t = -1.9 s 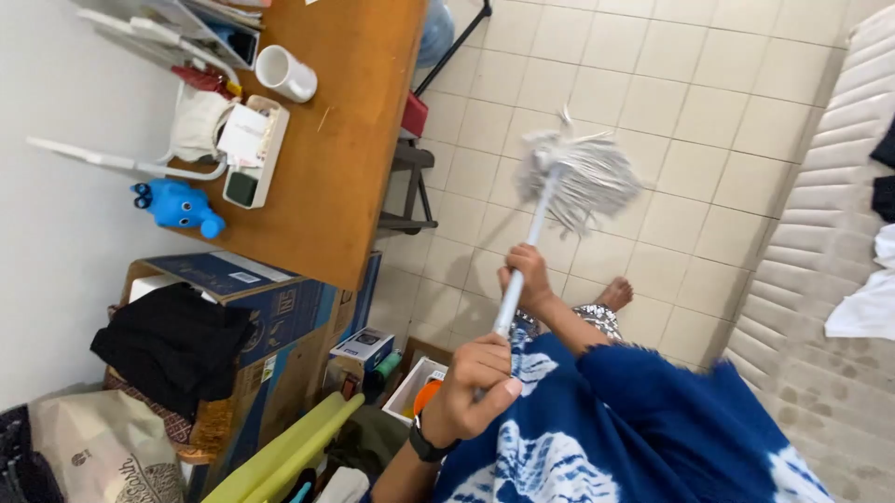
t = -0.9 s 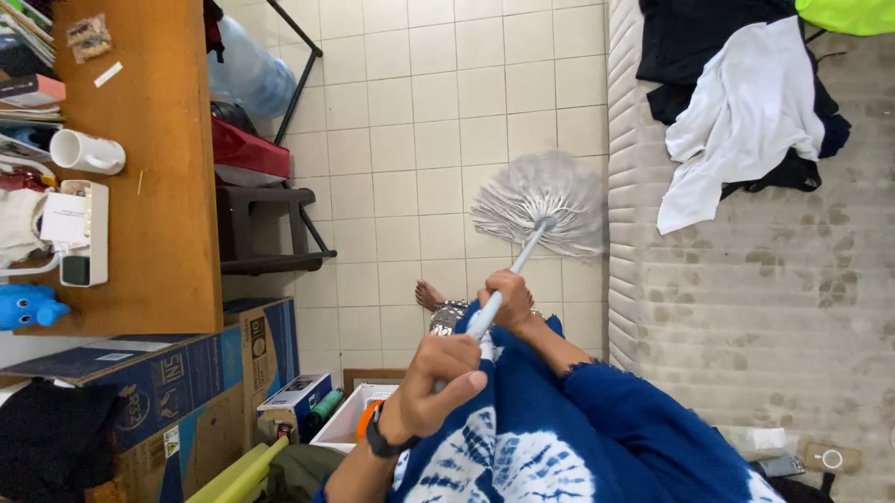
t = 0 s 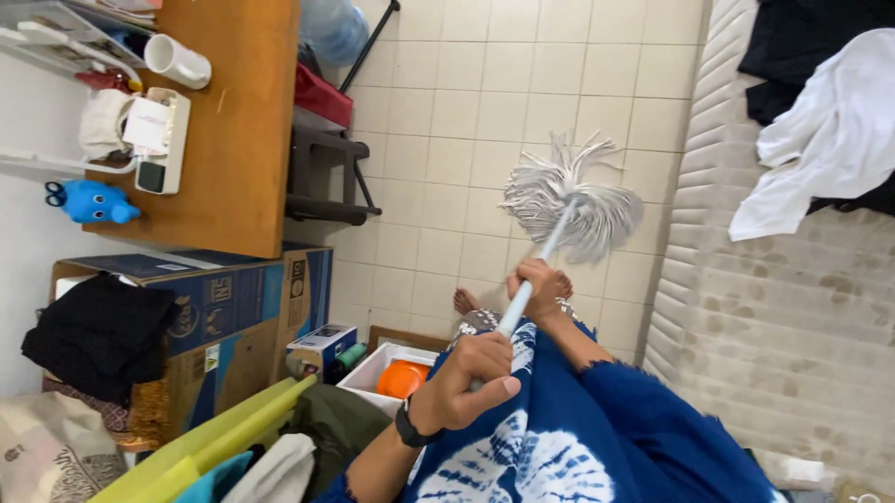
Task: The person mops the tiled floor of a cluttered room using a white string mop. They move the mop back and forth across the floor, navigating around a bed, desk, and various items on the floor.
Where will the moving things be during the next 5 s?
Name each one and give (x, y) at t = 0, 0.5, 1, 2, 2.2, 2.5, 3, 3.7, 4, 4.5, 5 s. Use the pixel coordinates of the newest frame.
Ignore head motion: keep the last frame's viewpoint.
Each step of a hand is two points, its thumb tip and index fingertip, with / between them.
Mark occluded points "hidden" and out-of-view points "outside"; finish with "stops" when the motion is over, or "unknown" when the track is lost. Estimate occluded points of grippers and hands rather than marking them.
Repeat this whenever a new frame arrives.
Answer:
white string mop with gray handle: (569, 211) (344, 254) (499, 270) (470, 245) (580, 256) (732, 299) (853, 342) (700, 382) (665, 419) (586, 384) (472, 383)
left hand: (521, 378)/(481, 394) (347, 445)/(339, 444) (372, 383)/(352, 389) (424, 422)/(393, 436) (559, 418)/(502, 423) (783, 459)/(688, 429) outside/(873, 378) (718, 324)/(713, 269) (628, 319)/(614, 266) (471, 324)/(492, 280) (378, 339)/(432, 291)
right hand: (517, 276)/(530, 287) (381, 317)/(388, 321) (473, 311)/(481, 324) (441, 300)/(456, 311) (516, 296)/(532, 308) (610, 295)/(627, 319) (695, 279)/(685, 305) (628, 309)/(613, 315) (621, 313)/(614, 316) (553, 295)/(553, 290) (514, 286)/(489, 285)

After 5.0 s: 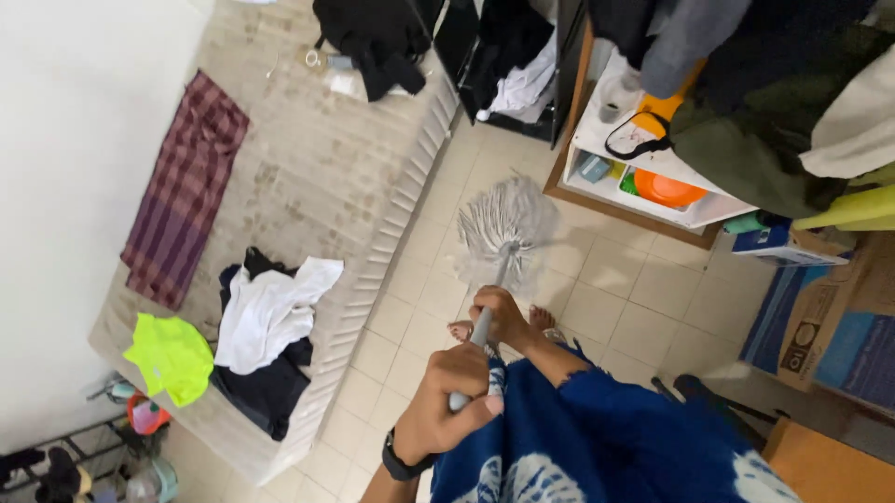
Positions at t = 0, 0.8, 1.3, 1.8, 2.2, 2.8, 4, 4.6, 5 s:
white string mop with gray handle: (508, 254) (548, 322) (564, 363) (774, 388) (855, 430) (816, 404) (486, 399) (407, 249) (364, 187)
left hand: (507, 394)/(456, 409) outside outside outside outside outside outside (278, 392)/(280, 420) (321, 336)/(317, 362)
right hand: (474, 305)/(494, 315) (509, 358)/(511, 371) (505, 361)/(515, 386) (633, 372)/(633, 386) (676, 407)/(663, 428) (669, 402)/(670, 422) (465, 412)/(467, 429) (400, 307)/(405, 321) (394, 264)/(398, 273)

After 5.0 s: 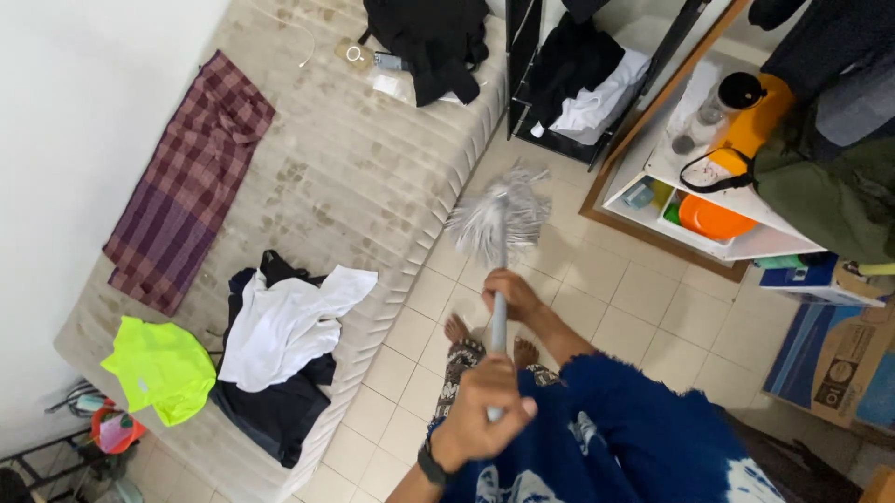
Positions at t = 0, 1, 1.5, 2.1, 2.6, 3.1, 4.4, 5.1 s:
white string mop with gray handle: (499, 212) (388, 184) (464, 329) (570, 441) (415, 440) (667, 443) outside outside
left hand: (535, 400)/(513, 428) (331, 298)/(316, 336) outside outside outside outside outside outside
right hand: (486, 292)/(491, 302) (394, 266)/(402, 275) (465, 371)/(478, 386) (516, 442)/(519, 460) (408, 463)/(415, 482) (578, 453)/(586, 471) outside (694, 483)/outside

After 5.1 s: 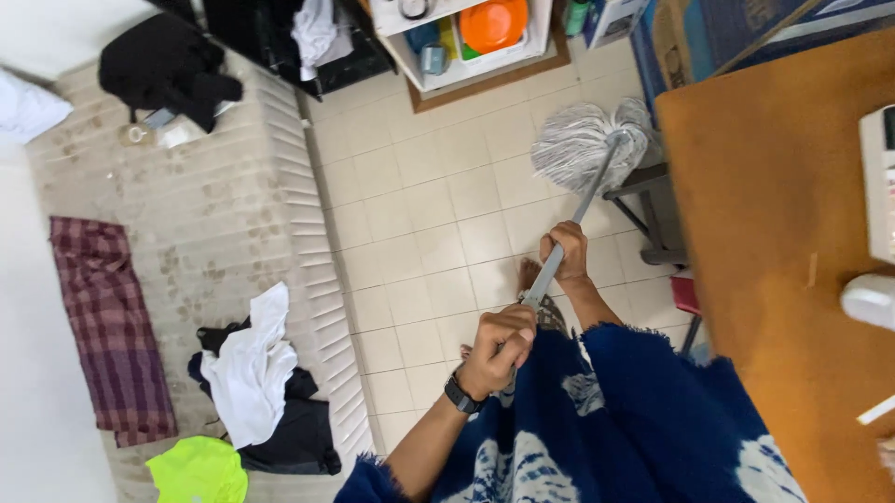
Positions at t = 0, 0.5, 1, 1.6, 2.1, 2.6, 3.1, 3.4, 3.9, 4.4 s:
white string mop with gray handle: (611, 151) (395, 318) (318, 338) (568, 165) (437, 183) (288, 213) (185, 164) (144, 188) (149, 148) (167, 236)
left hand: (538, 323)/(514, 367) outside outside (542, 340)/(523, 363) (356, 319)/(417, 342) (120, 321)/(186, 298) (15, 289)/(63, 272) (5, 320)/(57, 307) (117, 271)/(151, 270) (43, 321)/(129, 318)
right hand: (542, 234)/(557, 254) (398, 355)/(412, 366) (386, 362)/(391, 359) (548, 218)/(550, 218) (444, 229)/(450, 233) (324, 232)/(323, 232) (243, 202)/(247, 204) (227, 236)/(225, 238) (242, 214)/(246, 217) (245, 277)/(258, 283)

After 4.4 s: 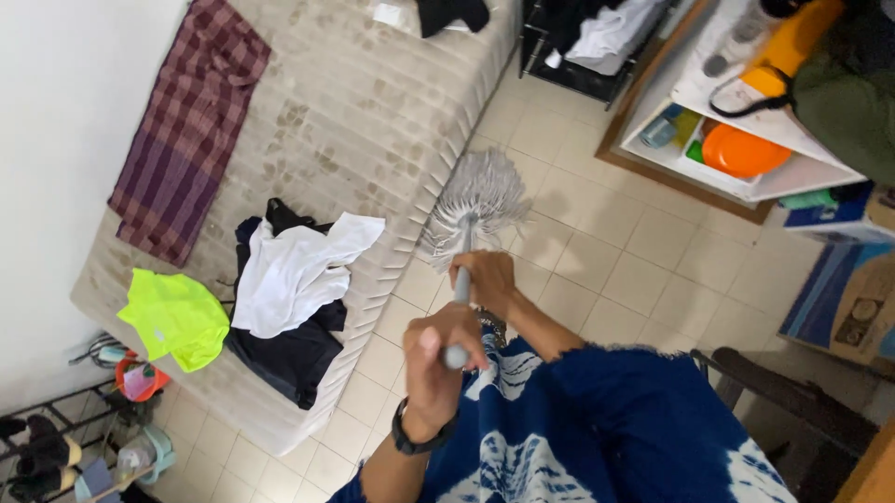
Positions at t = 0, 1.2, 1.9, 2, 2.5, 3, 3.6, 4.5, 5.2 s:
white string mop with gray handle: (468, 228) (693, 356) (875, 400) (826, 408) (482, 348) (453, 420) outside (352, 467) outside
left hand: (426, 329)/(486, 369) outside outside outside outside outside outside outside outside
right hand: (452, 274)/(457, 286) (585, 353)/(600, 370) (700, 371)/(699, 399) (663, 374)/(659, 402) (424, 364)/(425, 382) (416, 413)/(425, 432) outside (366, 454)/(371, 453) outside

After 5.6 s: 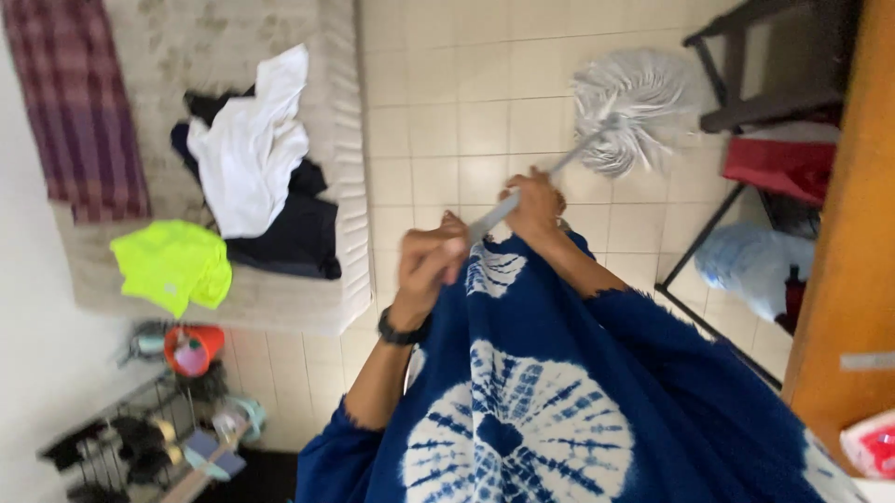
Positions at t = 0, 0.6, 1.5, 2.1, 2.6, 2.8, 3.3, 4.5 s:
white string mop with gray handle: (604, 129) (337, 177) (626, 75) (426, 26) outside outside outside (632, 20)
left hand: (461, 235)/(451, 287) (423, 306)/(408, 354) (513, 204)/(487, 251) (573, 224)/(535, 260) (661, 200)/(616, 216) (645, 156)/(609, 174) (573, 128)/(559, 172) (564, 191)/(519, 234)
right hand: (502, 192)/(505, 186) (384, 251)/(388, 249) (532, 151)/(533, 144) (464, 151)/(460, 146) (611, 109)/(613, 94) (613, 107)/(624, 91) (543, 95)/(541, 87) (552, 127)/(557, 119)

